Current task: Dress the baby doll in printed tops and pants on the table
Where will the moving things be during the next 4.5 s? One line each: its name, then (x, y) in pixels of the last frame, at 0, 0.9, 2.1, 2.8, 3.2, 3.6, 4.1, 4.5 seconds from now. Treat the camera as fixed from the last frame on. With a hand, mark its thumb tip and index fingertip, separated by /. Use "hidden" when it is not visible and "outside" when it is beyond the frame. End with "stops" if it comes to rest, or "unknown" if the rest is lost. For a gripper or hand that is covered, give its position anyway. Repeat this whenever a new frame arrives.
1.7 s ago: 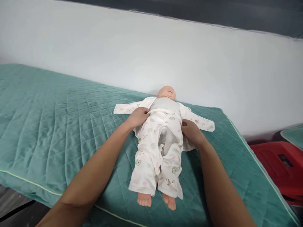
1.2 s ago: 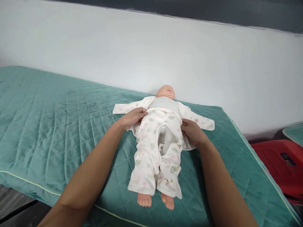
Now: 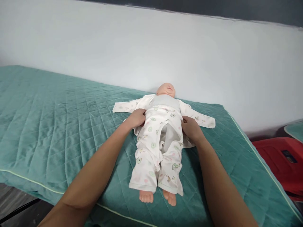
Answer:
right hand: (179, 123)/(180, 125) (176, 120)/(173, 114) (176, 120)/(174, 117) (177, 119)/(173, 117) (182, 116)/(180, 114) (174, 112)/(174, 110) (171, 109)/(175, 112) (171, 99)/(173, 102)

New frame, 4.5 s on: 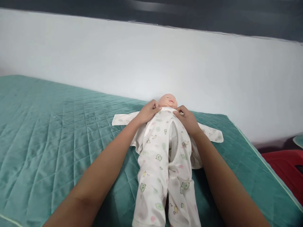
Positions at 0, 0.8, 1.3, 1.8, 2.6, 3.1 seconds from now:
white printed baby pants: (166, 161) (166, 159) (163, 158) (163, 159) (162, 154) (163, 152)
left hand: (160, 108)/(156, 108) (157, 115)/(153, 117) (154, 108)/(151, 110) (156, 112)/(161, 106) (149, 124)/(152, 112) (142, 122)/(138, 122)
right hand: (174, 111)/(177, 114) (175, 115)/(180, 122) (177, 111)/(180, 117) (178, 113)/(173, 112) (183, 129)/(180, 120) (185, 141)/(183, 127)

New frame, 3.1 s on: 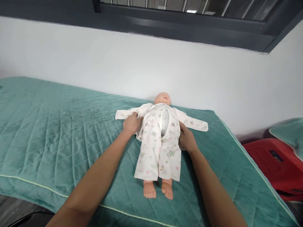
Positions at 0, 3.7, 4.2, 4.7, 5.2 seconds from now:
right hand: (177, 130)/(175, 119) (171, 119)/(171, 121) (171, 120)/(170, 119) (171, 116)/(170, 116) (178, 118)/(173, 115)

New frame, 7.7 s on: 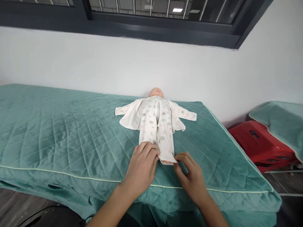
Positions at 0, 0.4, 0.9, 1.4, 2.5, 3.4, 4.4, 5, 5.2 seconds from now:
left hand: (156, 155)/(160, 158) (157, 160)/(158, 154) (153, 160)/(154, 149) (149, 159)/(152, 159) (152, 125)/(153, 117) (149, 131)/(153, 127) (150, 123)/(149, 121) (153, 121)/(150, 120) (150, 125)/(150, 124)
right hand: (176, 161)/(174, 161) (171, 163)/(172, 162) (171, 161)/(171, 163) (172, 160)/(171, 163) (170, 130)/(168, 133) (172, 131)/(171, 135) (170, 131)/(168, 134) (174, 132)/(172, 135) (176, 134)/(172, 136)

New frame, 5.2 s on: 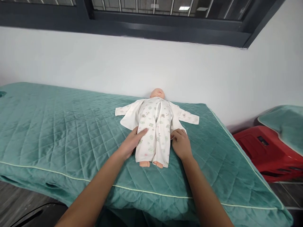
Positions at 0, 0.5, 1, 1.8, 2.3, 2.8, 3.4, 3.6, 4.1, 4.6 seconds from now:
left hand: (148, 128)/(148, 126) (131, 121)/(129, 119) (129, 116)/(127, 119) (144, 104)/(146, 107) (150, 98)/(153, 97) (153, 102)/(156, 101) (154, 101)/(155, 98) (154, 101)/(155, 98) (152, 99)/(154, 98) (150, 101)/(153, 101)
right hand: (176, 138)/(171, 139) (181, 139)/(174, 136) (180, 123)/(182, 124) (184, 115)/(181, 115) (183, 115)/(179, 114) (183, 114)/(185, 111) (173, 104)/(170, 101) (160, 113)/(156, 108) (157, 116)/(160, 106) (166, 121)/(159, 118)

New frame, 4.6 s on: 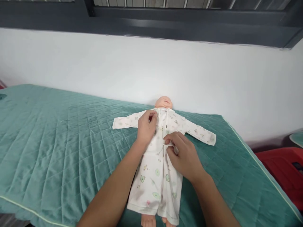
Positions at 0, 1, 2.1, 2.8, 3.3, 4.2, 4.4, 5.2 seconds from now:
left hand: (155, 115)/(157, 115) (162, 133)/(161, 130) (166, 131)/(164, 133) (160, 126)/(159, 127) (162, 132)/(162, 133) (164, 129)/(164, 131) (163, 130)/(164, 132) (160, 131)/(163, 124)
right hand: (174, 145)/(165, 143) (175, 137)/(172, 141) (170, 146)/(171, 150) (162, 131)/(167, 134) (167, 131)/(169, 134) (164, 133)/(165, 131) (163, 133)/(165, 130) (163, 137)/(163, 132)

